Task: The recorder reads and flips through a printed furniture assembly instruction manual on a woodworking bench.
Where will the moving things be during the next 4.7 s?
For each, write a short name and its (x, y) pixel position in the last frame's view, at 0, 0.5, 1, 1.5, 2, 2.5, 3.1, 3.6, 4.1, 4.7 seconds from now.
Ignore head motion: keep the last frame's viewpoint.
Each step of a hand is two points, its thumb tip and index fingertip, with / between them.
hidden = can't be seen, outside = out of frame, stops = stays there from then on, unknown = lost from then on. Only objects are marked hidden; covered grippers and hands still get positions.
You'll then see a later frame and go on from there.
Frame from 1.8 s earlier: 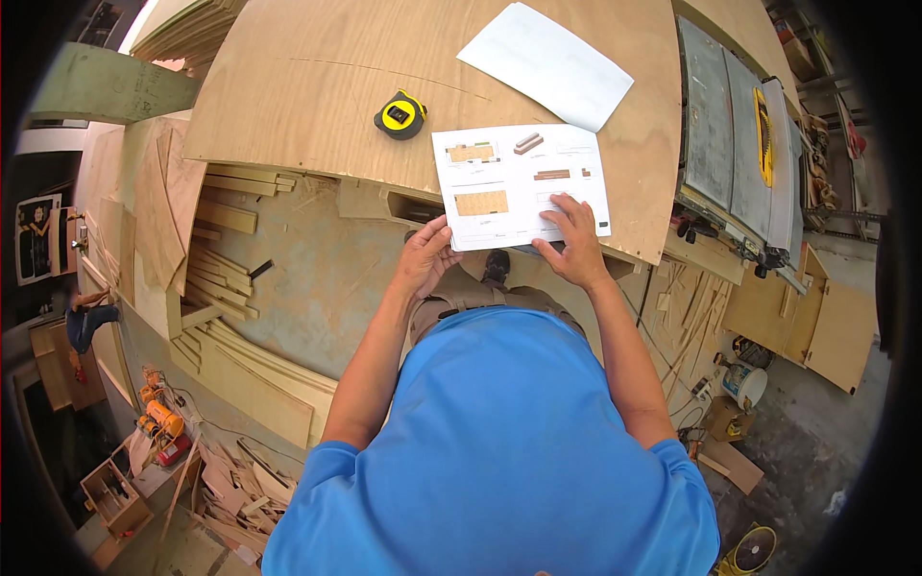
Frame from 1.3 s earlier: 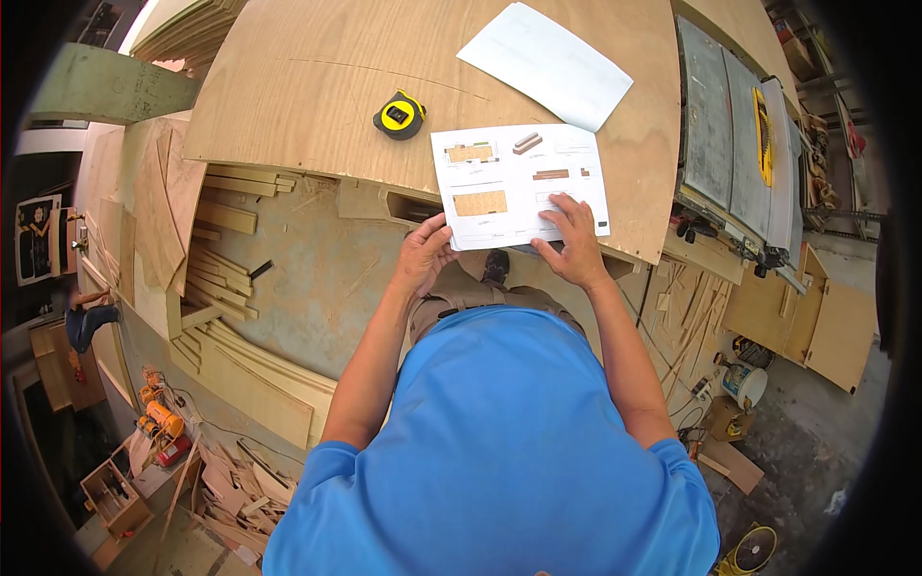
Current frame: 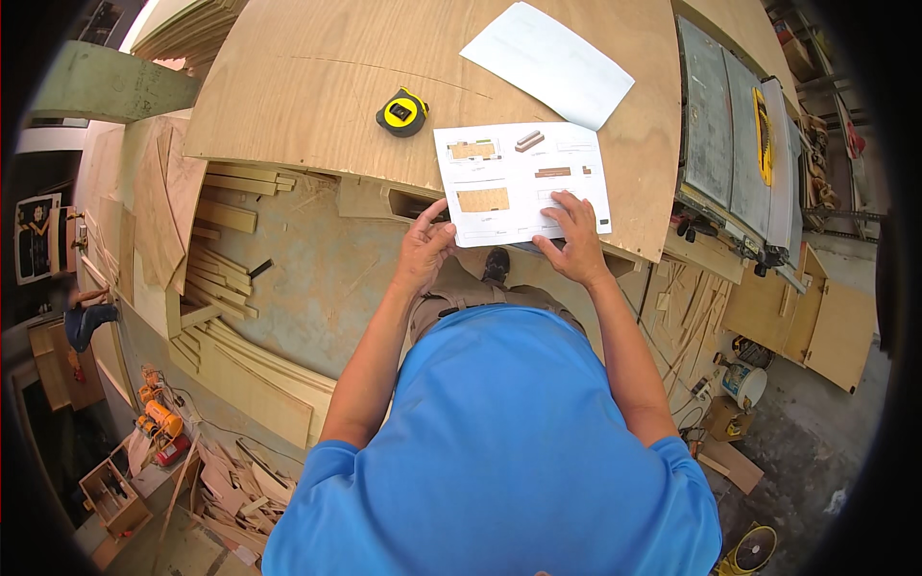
stapled white assembly manual: (521, 180) (521, 180) (522, 182) (523, 181) (523, 177) (521, 165) (526, 160) (517, 164) stops
left hand: (453, 226)/(450, 201) (453, 227)/(448, 201) (454, 230)/(445, 200) (458, 217)/(453, 206) (460, 208)/(452, 199) (445, 191)/(440, 187) (444, 181)/(442, 174) (435, 188)/(435, 176) stops

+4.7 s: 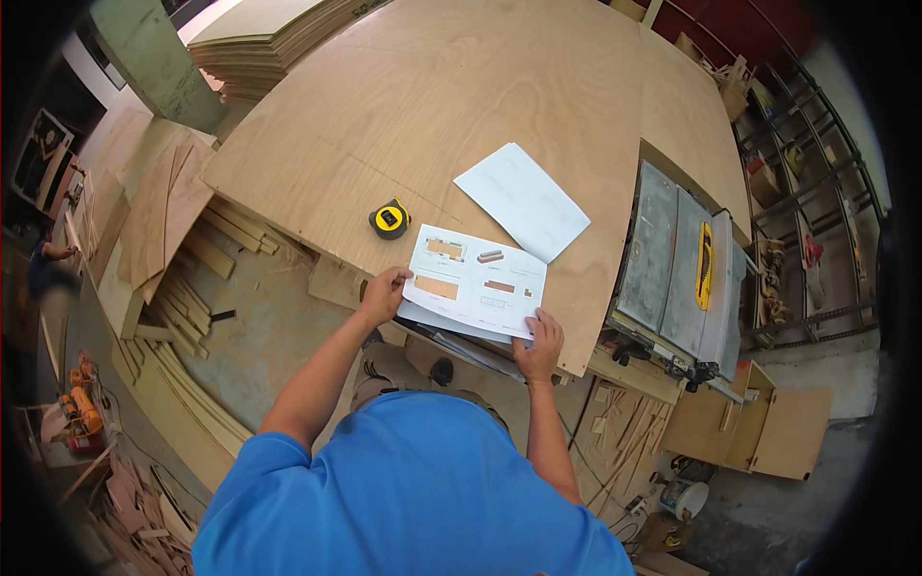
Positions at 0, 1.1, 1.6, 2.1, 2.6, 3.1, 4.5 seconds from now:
stapled white assembly manual: (475, 281) (475, 281) (475, 280) (476, 279) (478, 282) (466, 300) (467, 299)
left hand: (406, 285)/(409, 276) (407, 285)/(410, 277) (406, 284)/(409, 276) (406, 284)/(410, 276) (410, 286)/(408, 269) (396, 300)/(395, 286) (384, 311)/(395, 314)
right hand: (517, 334)/(530, 321) (519, 334)/(530, 321) (524, 334)/(530, 321) (525, 334)/(531, 320) (562, 289)/(557, 294) (578, 309)/(567, 305) (508, 367)/(519, 333)

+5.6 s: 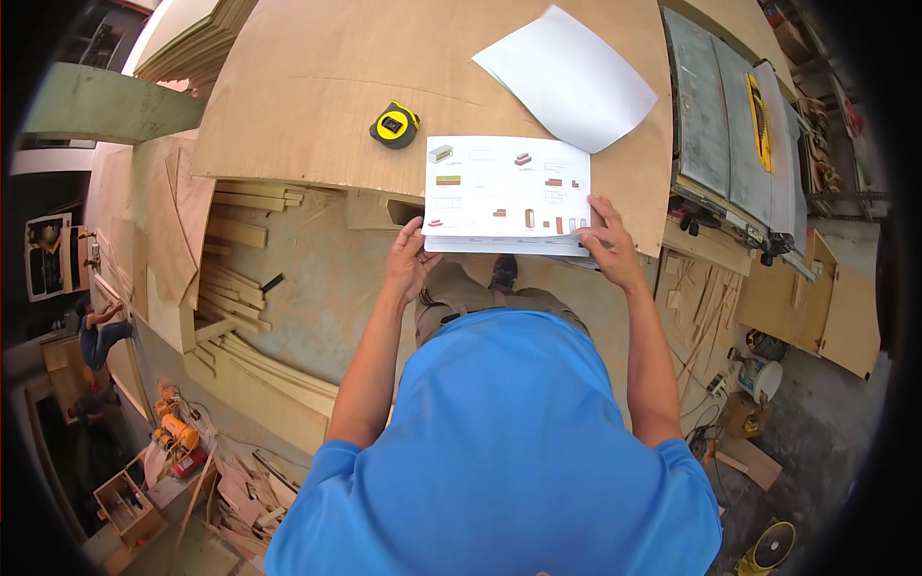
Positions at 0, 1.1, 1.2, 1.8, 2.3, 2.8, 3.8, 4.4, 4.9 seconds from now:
left hand: (417, 233)/(422, 223) (420, 227)/(438, 225) (420, 226)/(439, 224) (424, 226)/(438, 225) (425, 207)/(431, 202) (437, 176)/(428, 149) (424, 164)/(406, 126) (419, 162)/(405, 128) unknown
right hand: (583, 239)/(576, 231) (575, 249)/(575, 232) (575, 248)/(576, 232) (574, 247)/(575, 232) (570, 221)/(577, 200) (571, 173)/(578, 145) unknown

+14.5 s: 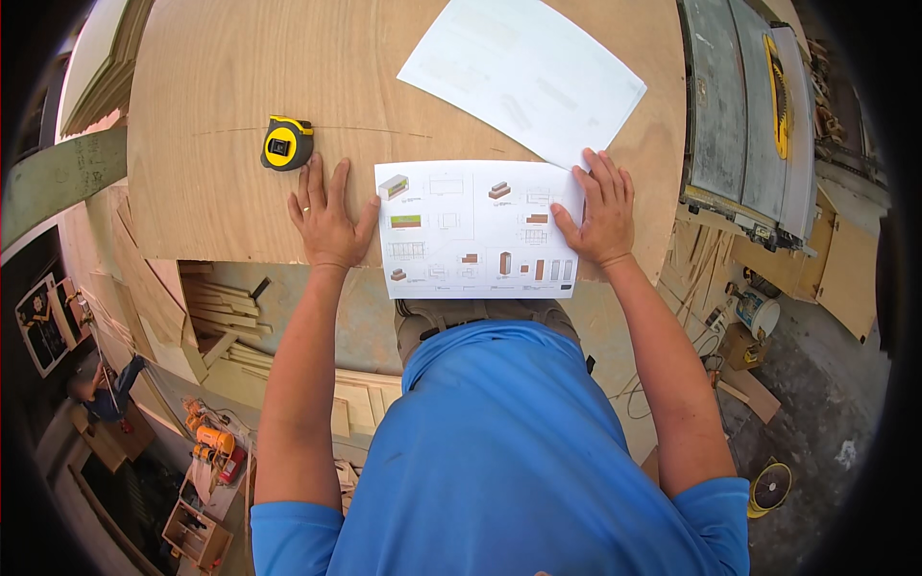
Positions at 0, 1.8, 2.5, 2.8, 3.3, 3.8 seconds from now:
right hand: (561, 205)/(578, 171) (576, 198)/(576, 171) (576, 199)/(576, 172) (578, 198)/(578, 172) (596, 135)/(633, 115) (629, 71)/(645, 72)

